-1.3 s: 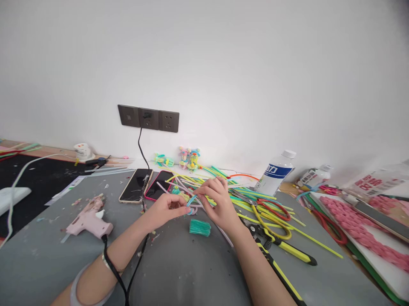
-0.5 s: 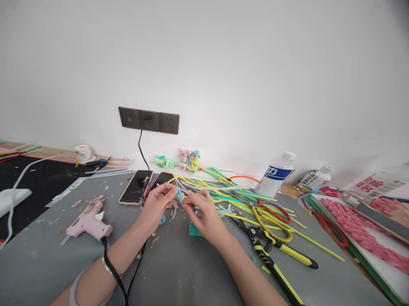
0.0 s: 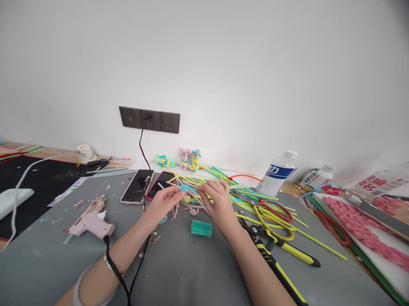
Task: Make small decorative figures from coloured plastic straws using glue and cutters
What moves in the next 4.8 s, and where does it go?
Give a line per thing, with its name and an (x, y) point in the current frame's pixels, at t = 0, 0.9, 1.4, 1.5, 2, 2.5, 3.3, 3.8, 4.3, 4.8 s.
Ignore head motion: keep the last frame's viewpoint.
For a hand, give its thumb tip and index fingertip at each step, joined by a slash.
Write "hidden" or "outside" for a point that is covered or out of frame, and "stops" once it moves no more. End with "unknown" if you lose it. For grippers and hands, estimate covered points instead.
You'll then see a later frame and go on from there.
light blue coiled pipe cleaner: (185, 189) (182, 192) (182, 195) (183, 187) (187, 200) (182, 191) (185, 199) (185, 201) (186, 199) (188, 194)
left hand: (186, 191)/(183, 199) (180, 188)/(179, 195) (179, 188)/(179, 195) (174, 183)/(179, 189) (189, 200)/(187, 209) (180, 189)/(178, 195) (184, 195)/(183, 205) (186, 195)/(187, 205) (186, 194)/(188, 202) (182, 189)/(188, 198)
right hand: (201, 190)/(196, 193) (193, 197)/(192, 204) (186, 201)/(186, 206) (194, 194)/(192, 197) (201, 192)/(193, 195) (195, 197)/(197, 203) (185, 199)/(189, 209) (185, 199)/(188, 206) (186, 198)/(190, 204) (189, 194)/(191, 200)

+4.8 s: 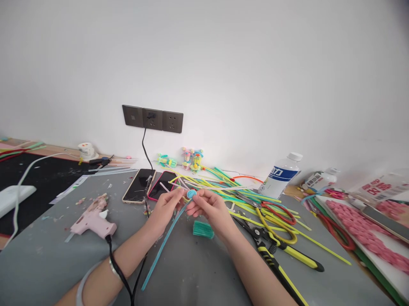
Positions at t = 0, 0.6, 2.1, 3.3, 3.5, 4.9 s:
light blue coiled pipe cleaner: (191, 195) (195, 193) (189, 201) (195, 209) (194, 206) (191, 203)
left hand: (185, 189)/(190, 199) (187, 195)/(188, 196) (188, 197)/(190, 202) (194, 209)/(188, 220) (194, 205)/(189, 215) (191, 202)/(189, 212)
right hand: (193, 194)/(194, 201) (197, 193)/(198, 198) (189, 200)/(195, 206) (197, 194)/(201, 200) (201, 191)/(203, 197) (192, 202)/(195, 205)

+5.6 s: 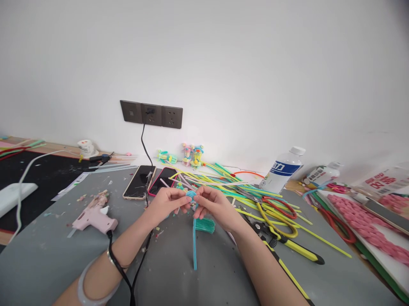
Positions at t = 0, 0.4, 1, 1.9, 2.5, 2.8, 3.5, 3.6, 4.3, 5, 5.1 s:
light blue coiled pipe cleaner: (191, 196) (189, 193) (190, 195) (196, 186) (194, 190) (194, 191) (191, 195) (191, 196) (198, 227) (194, 206) (193, 204)
left hand: (192, 197)/(189, 207) (192, 195)/(181, 205) (191, 195)/(182, 206) (192, 197)/(191, 196) (188, 193)/(188, 200) (188, 191)/(187, 196) (190, 193)/(189, 197) (190, 194)/(190, 198) (200, 226)/(195, 227) (195, 205)/(192, 212) (194, 202)/(191, 208)
right hand: (193, 196)/(196, 200) (192, 193)/(195, 198) (193, 197)/(196, 200) (198, 188)/(202, 195) (196, 193)/(200, 199) (197, 193)/(200, 198) (193, 195)/(199, 201) (192, 196)/(198, 202) (187, 211)/(185, 211) (199, 189)/(200, 195) (200, 188)/(200, 193)

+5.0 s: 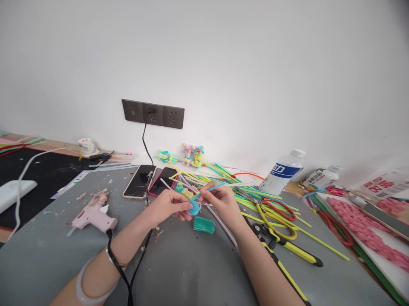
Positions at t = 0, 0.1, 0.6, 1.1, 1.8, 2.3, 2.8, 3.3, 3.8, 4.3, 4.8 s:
light blue coiled pipe cleaner: (194, 207) (194, 205) (189, 197) (191, 209) (190, 199) (189, 199) (190, 210) (191, 202) (188, 194) (188, 196) (191, 199)
left hand: (196, 206)/(193, 212) (194, 202)/(192, 209) (190, 193)/(187, 199) (194, 204)/(191, 211) (196, 201)/(193, 200) (196, 203)/(189, 205) (199, 215)/(195, 217) (197, 205)/(189, 210) (190, 192)/(187, 192) (190, 194)/(187, 197) (192, 200)/(190, 192)
right hand: (200, 190)/(200, 195) (201, 189)/(201, 193) (207, 201)/(197, 199) (194, 205)/(200, 205) (193, 195)/(199, 203) (192, 193)/(196, 202) (189, 197)/(192, 206) (197, 189)/(200, 198) (191, 195)/(196, 204) (191, 196)/(193, 194) (190, 196)/(190, 200)

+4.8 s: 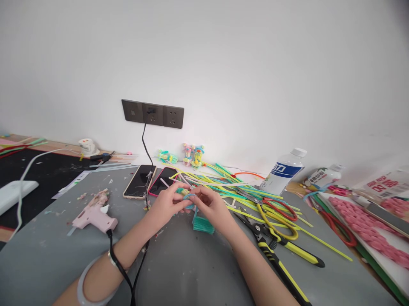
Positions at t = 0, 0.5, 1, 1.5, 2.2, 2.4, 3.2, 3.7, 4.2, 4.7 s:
light blue coiled pipe cleaner: (190, 199) (190, 193) (189, 197) (189, 196) (191, 200) (191, 200) (189, 200) (189, 194) (187, 191) (192, 198)
left hand: (192, 200)/(189, 192) (192, 194)/(191, 197) (194, 196)/(191, 198) (194, 198)/(193, 199) (194, 205)/(187, 210) (194, 206)/(185, 211) (195, 208)/(183, 215) (193, 197)/(192, 203) (188, 191)/(186, 196) (193, 203)/(188, 211)
right hand: (190, 196)/(190, 200) (194, 191)/(197, 195) (192, 194)/(194, 195) (192, 193)/(198, 198) (200, 187)/(205, 195) (203, 184)/(207, 193) (203, 185)/(206, 193) (204, 185)/(205, 189) (201, 187)/(203, 195) (196, 188)/(197, 197)

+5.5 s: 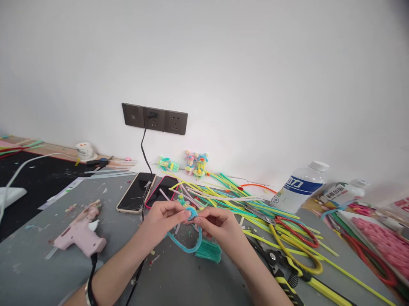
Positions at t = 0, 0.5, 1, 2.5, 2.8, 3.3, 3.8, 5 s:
light blue coiled pipe cleaner: (191, 214) (196, 217) (194, 227) (218, 224) (210, 253) (234, 302) (228, 302) (209, 211)
teal pipe cleaner bundle: (209, 251) (209, 251) (209, 251) (193, 212) (191, 210) (192, 218) (197, 238) (193, 221)
left hand: (193, 211)/(188, 225) (194, 215)/(191, 227) (196, 218)/(191, 227) (197, 221)/(196, 207) (196, 214)/(194, 202) (198, 222)/(195, 214) (200, 256)/(202, 227) (202, 231)/(180, 224)
right hand: (193, 217)/(196, 227) (196, 216)/(203, 227) (190, 225)/(199, 233) (221, 218)/(227, 228) (211, 249)/(218, 252) (239, 297)/(239, 287) (235, 294)/(232, 285) (213, 209)/(224, 223)

